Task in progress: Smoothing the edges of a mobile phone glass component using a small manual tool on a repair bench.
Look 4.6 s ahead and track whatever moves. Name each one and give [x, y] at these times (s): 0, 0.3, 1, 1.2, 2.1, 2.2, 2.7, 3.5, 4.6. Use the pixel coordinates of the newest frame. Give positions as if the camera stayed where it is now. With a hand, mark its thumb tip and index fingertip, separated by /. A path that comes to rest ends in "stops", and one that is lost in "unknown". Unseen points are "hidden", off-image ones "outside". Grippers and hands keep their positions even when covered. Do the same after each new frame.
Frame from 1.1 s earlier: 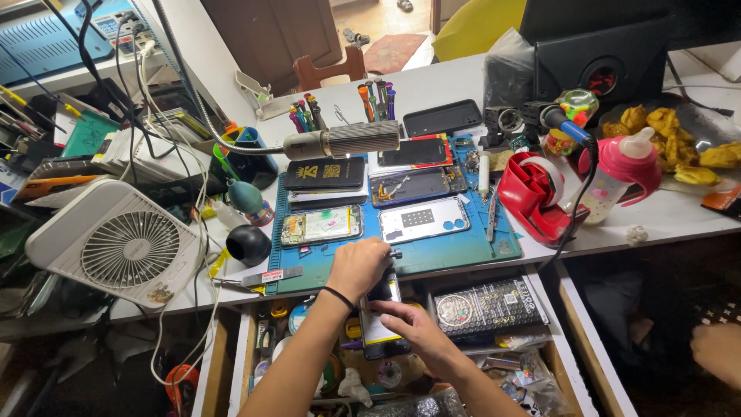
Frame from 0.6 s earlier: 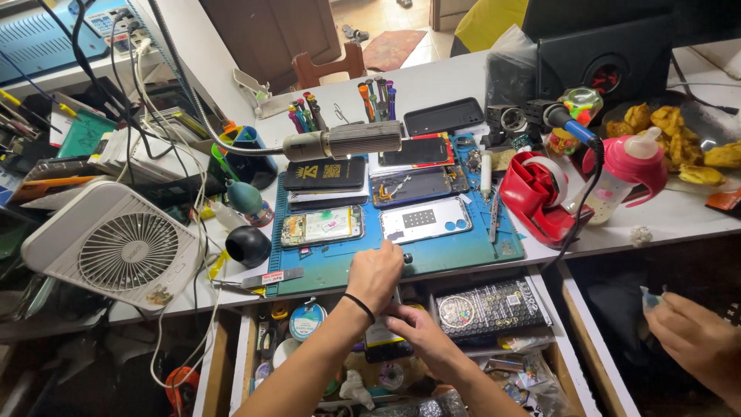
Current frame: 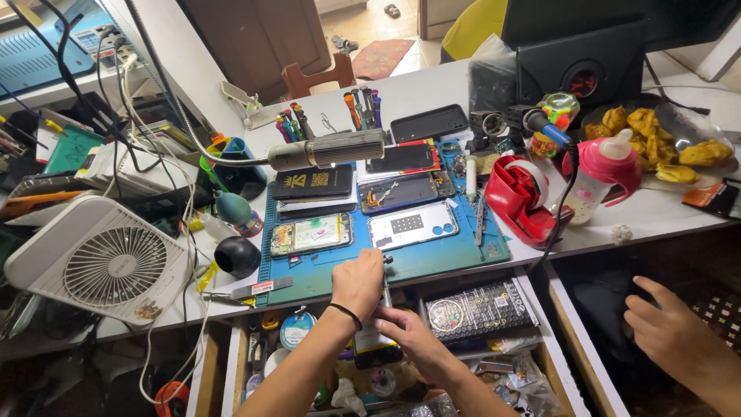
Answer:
small precision screwdriver: [386, 272] [382, 250] [379, 215] [361, 223] [364, 263] [364, 264] [366, 266] [379, 272] [396, 276]
left hand: [369, 271]/[372, 268] [371, 251]/[369, 253] [378, 223]/[374, 220] [365, 226]/[368, 224] [376, 259]/[368, 243] [377, 260]/[369, 244] [378, 260]/[370, 245] [380, 278]/[376, 277] [376, 284]/[381, 290]
right hand: [372, 322]/[357, 310] [372, 322]/[360, 306] [374, 321]/[363, 300] [372, 321]/[371, 292] [374, 321]/[378, 295] [373, 322]/[378, 295] [373, 322]/[379, 296] [373, 322]/[376, 295] [372, 325]/[365, 329]

